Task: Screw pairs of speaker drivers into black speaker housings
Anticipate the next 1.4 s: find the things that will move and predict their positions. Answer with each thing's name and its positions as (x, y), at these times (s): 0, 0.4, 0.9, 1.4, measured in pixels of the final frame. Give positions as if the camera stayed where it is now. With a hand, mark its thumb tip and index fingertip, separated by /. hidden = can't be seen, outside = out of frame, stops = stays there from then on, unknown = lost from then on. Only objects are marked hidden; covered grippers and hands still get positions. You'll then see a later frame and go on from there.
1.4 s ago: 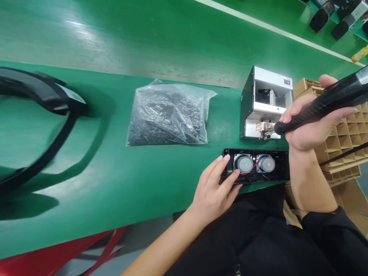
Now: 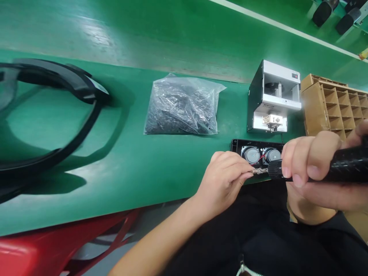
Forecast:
black electric screwdriver: (328, 165) (289, 166) (271, 162) (263, 187)
black speaker housing with two drivers: (260, 157) (254, 157) stops
left hand: (250, 171)/(254, 172) (245, 179)/(234, 140) (245, 177)/(235, 140) (246, 176)/(238, 140)
right hand: outside (361, 202)/(286, 142) (324, 196)/(264, 138) (260, 183)/(246, 167)

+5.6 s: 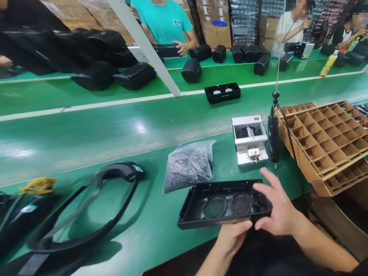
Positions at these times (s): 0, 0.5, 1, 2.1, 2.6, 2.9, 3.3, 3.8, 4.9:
black speaker housing: (225, 204) (243, 184) stops
round speaker driver with red wire: hidden hidden hidden outside outside outside outside (256, 179) (261, 180)
round speaker driver with red wire: hidden hidden hidden hidden hidden (357, 106) (356, 105) (221, 241) (237, 187)
right hand: (254, 213)/(258, 184) (261, 195)/(262, 190) (359, 120)/(359, 116) outside unknown

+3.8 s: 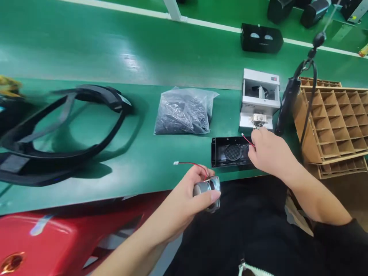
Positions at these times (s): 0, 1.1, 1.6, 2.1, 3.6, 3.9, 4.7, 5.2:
round speaker driver with red wire: (208, 193) (231, 150) (236, 153) (236, 157) (234, 153) stops
left hand: (221, 188)/(205, 181) (229, 155)/(236, 151) (227, 157)/(232, 156) (226, 156)/(236, 155) (227, 156)/(232, 151) (230, 153)/(233, 150) stops
right hand: (253, 148)/(255, 148) (262, 152)/(263, 154) (261, 145)/(265, 154) (246, 149)/(247, 153) (254, 160)/(248, 148) stops

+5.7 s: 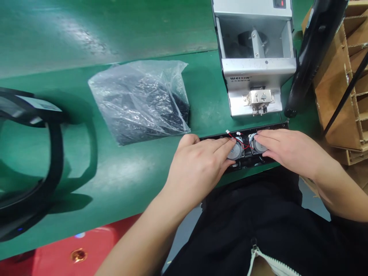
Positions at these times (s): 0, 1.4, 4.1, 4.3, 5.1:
black speaker housing: (245, 149) (245, 149) (221, 150) (222, 151) (229, 150)
round speaker driver with red wire: (259, 143) (259, 144) (244, 141) stops
left hand: (230, 154)/(234, 143) (230, 154)/(234, 142) (240, 147)/(242, 139) (238, 147)/(243, 139) (244, 150)/(242, 141)

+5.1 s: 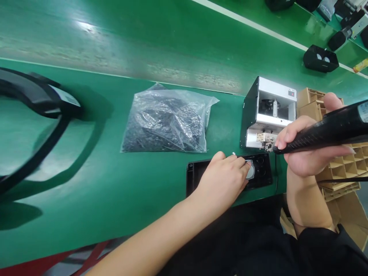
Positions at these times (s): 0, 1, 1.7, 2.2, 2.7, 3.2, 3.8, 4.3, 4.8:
black electric screwdriver: (328, 130) (314, 141) (315, 143) (309, 145) (295, 142) (288, 147) (341, 130) (327, 126) (322, 178)
right hand: outside/(325, 105) (329, 165)/(298, 122) (325, 165)/(297, 125) (306, 174)/(280, 132) (301, 170)/(273, 131) (295, 172)/(268, 140) outside/(354, 102) (357, 148)/(322, 99) outside/(325, 154)

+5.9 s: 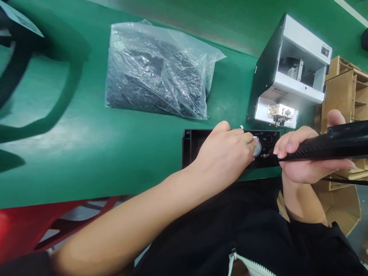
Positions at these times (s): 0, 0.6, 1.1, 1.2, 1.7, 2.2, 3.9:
black electric screwdriver: (331, 146) (334, 150) (332, 150) (333, 151) (333, 195) (339, 206) outside
left hand: (250, 153)/(250, 152) (250, 154)/(250, 150) (251, 154)/(251, 152) (251, 154)/(251, 152) (246, 151)/(249, 153) (249, 150)/(250, 150) (238, 170)/(232, 152)
right hand: outside/(326, 116) outside/(333, 124) outside/(331, 123) outside/(332, 121) (339, 235)/(317, 162) (303, 221)/(296, 160) outside

